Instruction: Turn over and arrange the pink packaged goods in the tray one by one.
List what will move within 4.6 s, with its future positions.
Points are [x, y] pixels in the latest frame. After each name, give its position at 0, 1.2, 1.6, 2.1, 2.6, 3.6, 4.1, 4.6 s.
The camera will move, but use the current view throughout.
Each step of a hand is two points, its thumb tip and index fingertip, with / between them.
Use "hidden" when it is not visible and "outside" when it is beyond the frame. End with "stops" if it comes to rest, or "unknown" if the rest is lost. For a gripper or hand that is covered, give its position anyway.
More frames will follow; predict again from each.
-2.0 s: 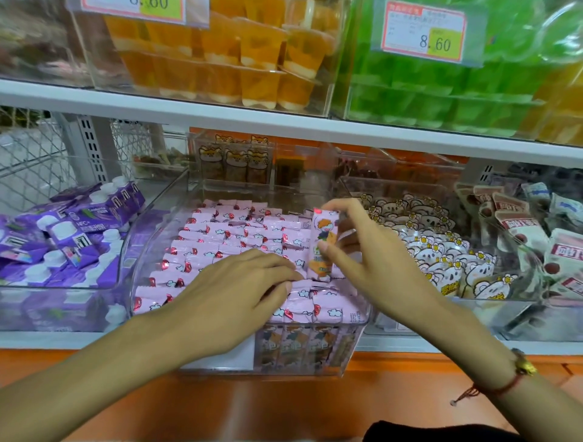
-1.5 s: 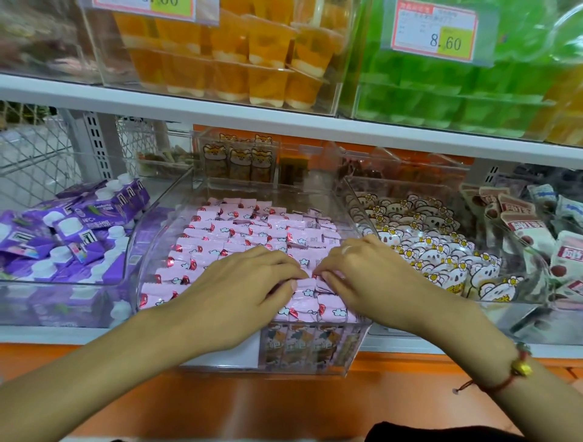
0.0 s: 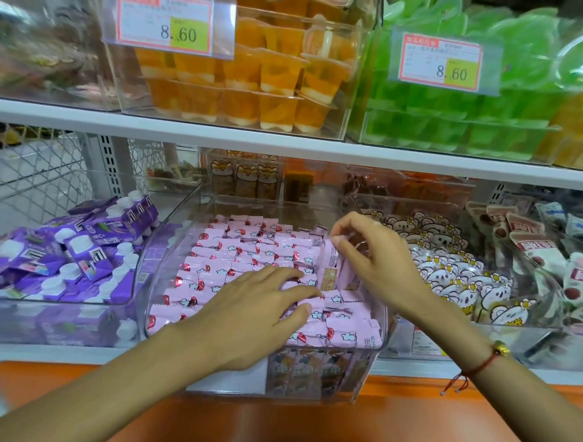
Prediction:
pink snack packet: [330, 264] [318, 221] [322, 230] [340, 224] [378, 216] [324, 278] hidden hidden
pink snack packet: hidden hidden hidden hidden hidden hidden [322, 269] [329, 245]
left hand: [313, 303]/[327, 281] [307, 202]/[311, 192] [299, 207]/[297, 188] [326, 242]/[325, 226] [323, 271]/[321, 231] [305, 279]/[316, 269] [314, 286]/[324, 267] [313, 286]/[324, 269]
right hand: [333, 237]/[331, 239] [349, 265]/[333, 256] [343, 231]/[337, 222] [394, 198]/[349, 229] [383, 208]/[411, 189] [335, 261]/[315, 262] [318, 265]/[317, 261] [332, 214]/[332, 221]

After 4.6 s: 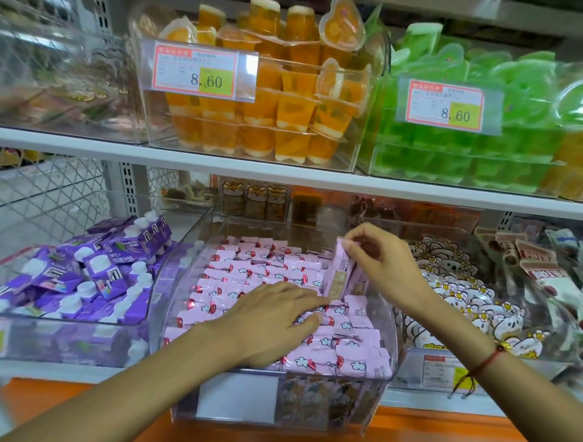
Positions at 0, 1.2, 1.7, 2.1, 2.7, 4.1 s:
pink snack packet: [338, 271] [331, 247] [336, 255] [361, 254] [338, 268] hidden
left hand: [323, 312]/[333, 294] [321, 250]/[316, 249] [316, 232]/[316, 247] [315, 309]/[322, 287] [315, 305]/[324, 286] [319, 289]/[329, 283]
right hand: [341, 240]/[341, 247] [402, 226]/[380, 245] [332, 268]/[334, 244] [355, 252]/[381, 212] [332, 272]/[345, 250] [334, 245]/[331, 248]

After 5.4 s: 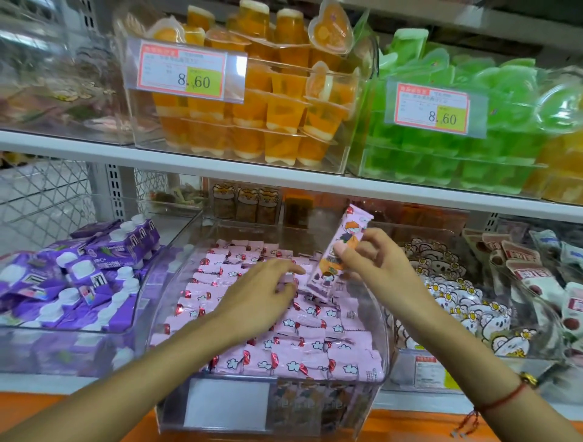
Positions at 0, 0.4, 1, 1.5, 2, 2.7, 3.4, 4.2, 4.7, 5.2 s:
pink snack packet: [339, 252] [338, 238] [324, 271] hidden hidden hidden hidden hidden hidden hidden
pink snack packet: hidden hidden hidden hidden [318, 274] [320, 258] [329, 235] [322, 255] [341, 234] [327, 251]
left hand: [299, 277]/[308, 268] [299, 291]/[307, 279] [299, 290]/[307, 278] [306, 277]/[309, 249] [313, 286]/[324, 277] [311, 288]/[321, 277] [318, 280]/[312, 260] [307, 232]/[304, 255] [306, 261]/[309, 253] [298, 280]/[305, 268]
right hand: [335, 246]/[339, 238] [333, 233]/[349, 222] [316, 278]/[316, 255] [337, 247]/[320, 246] [313, 276]/[313, 273] [322, 234]/[323, 237] [351, 214]/[348, 214] [367, 225]/[363, 233] [335, 233]/[345, 228] [323, 250]/[329, 229]

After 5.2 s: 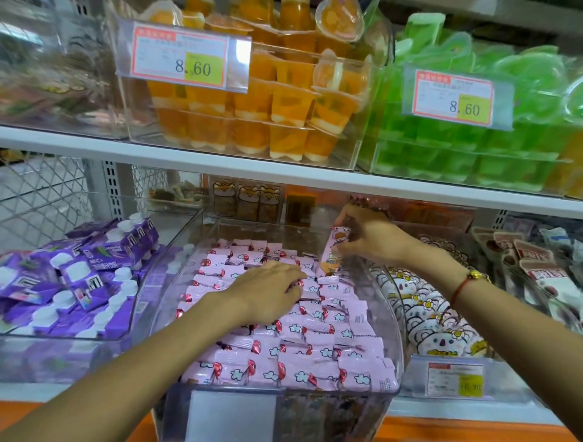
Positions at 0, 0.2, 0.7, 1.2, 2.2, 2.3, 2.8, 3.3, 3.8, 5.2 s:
pink snack packet: [333, 252] [327, 264] hidden hidden hidden hidden hidden hidden hidden hidden
pink snack packet: hidden hidden hidden [322, 265] [339, 245] [328, 239] [334, 241] [337, 241] hidden hidden
left hand: [304, 282]/[310, 268] [304, 281]/[309, 269] [312, 271]/[319, 257] [313, 280]/[322, 264] [322, 245]/[331, 240] [311, 227]/[317, 236] [299, 216]/[315, 247] [307, 278]/[310, 260] [307, 277]/[310, 260] [306, 247]/[305, 246]
right hand: [329, 250]/[335, 228] [324, 259]/[323, 246] [337, 241]/[322, 242] [317, 268]/[318, 261] [373, 226]/[366, 229] [374, 226]/[372, 225] [329, 245]/[332, 223] [337, 236]/[343, 214] [322, 267]/[316, 263] [376, 285]/[364, 269]

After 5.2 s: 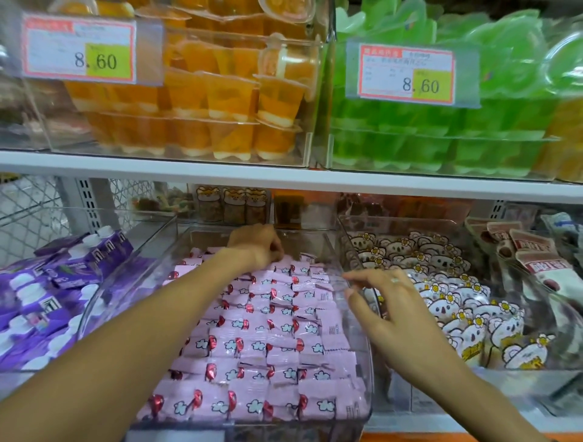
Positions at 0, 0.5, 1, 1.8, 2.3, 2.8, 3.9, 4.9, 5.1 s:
pink snack packet: [281, 262] [283, 228] [316, 256] [300, 247] [286, 250] hidden hidden hidden hidden
pink snack packet: hidden hidden hidden hidden hidden hidden hidden [329, 327] [318, 351]
left hand: [285, 250]/[285, 250] [249, 208]/[257, 213] [270, 224]/[281, 222] [302, 262]/[306, 232] [293, 257]/[288, 249] [283, 256]/[275, 260] [328, 380]/[333, 367] [308, 327]/[320, 336] [304, 322]/[318, 354]
right hand: [347, 292]/[336, 274] [334, 282]/[341, 246] [342, 250]/[326, 257] [331, 285]/[337, 240] [344, 282]/[340, 255] [346, 282]/[333, 271] [341, 405]/[350, 399] [407, 286]/[395, 287] [350, 353]/[343, 280]

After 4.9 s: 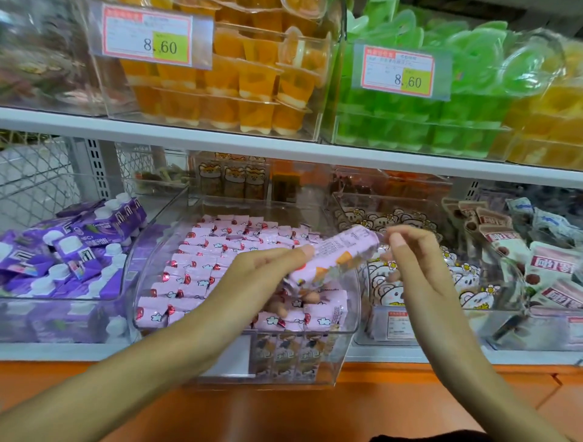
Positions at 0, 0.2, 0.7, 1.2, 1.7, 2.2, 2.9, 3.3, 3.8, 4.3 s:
pink snack packet: [332, 258] [324, 274] [363, 264] [341, 312] [333, 307] hidden hidden hidden hidden hidden
pink snack packet: hidden hidden hidden hidden hidden [329, 279] [334, 266] [319, 266] [370, 229] [348, 266]
left hand: [319, 252]/[325, 265] [314, 255]/[320, 284] [323, 309]/[327, 285] [314, 310]/[310, 303] [324, 319]/[337, 297] [324, 333]/[342, 295] [342, 303]/[336, 248] [297, 241]/[303, 271] [314, 288]/[326, 268] [319, 305]/[324, 292]
right hand: [389, 230]/[381, 233] [348, 266]/[344, 223] [376, 257]/[393, 225] [331, 317]/[327, 291] [336, 292]/[323, 291] [321, 284]/[323, 281] [375, 236]/[371, 239] [339, 252]/[340, 221] [371, 223]/[398, 204] [339, 265]/[343, 229]

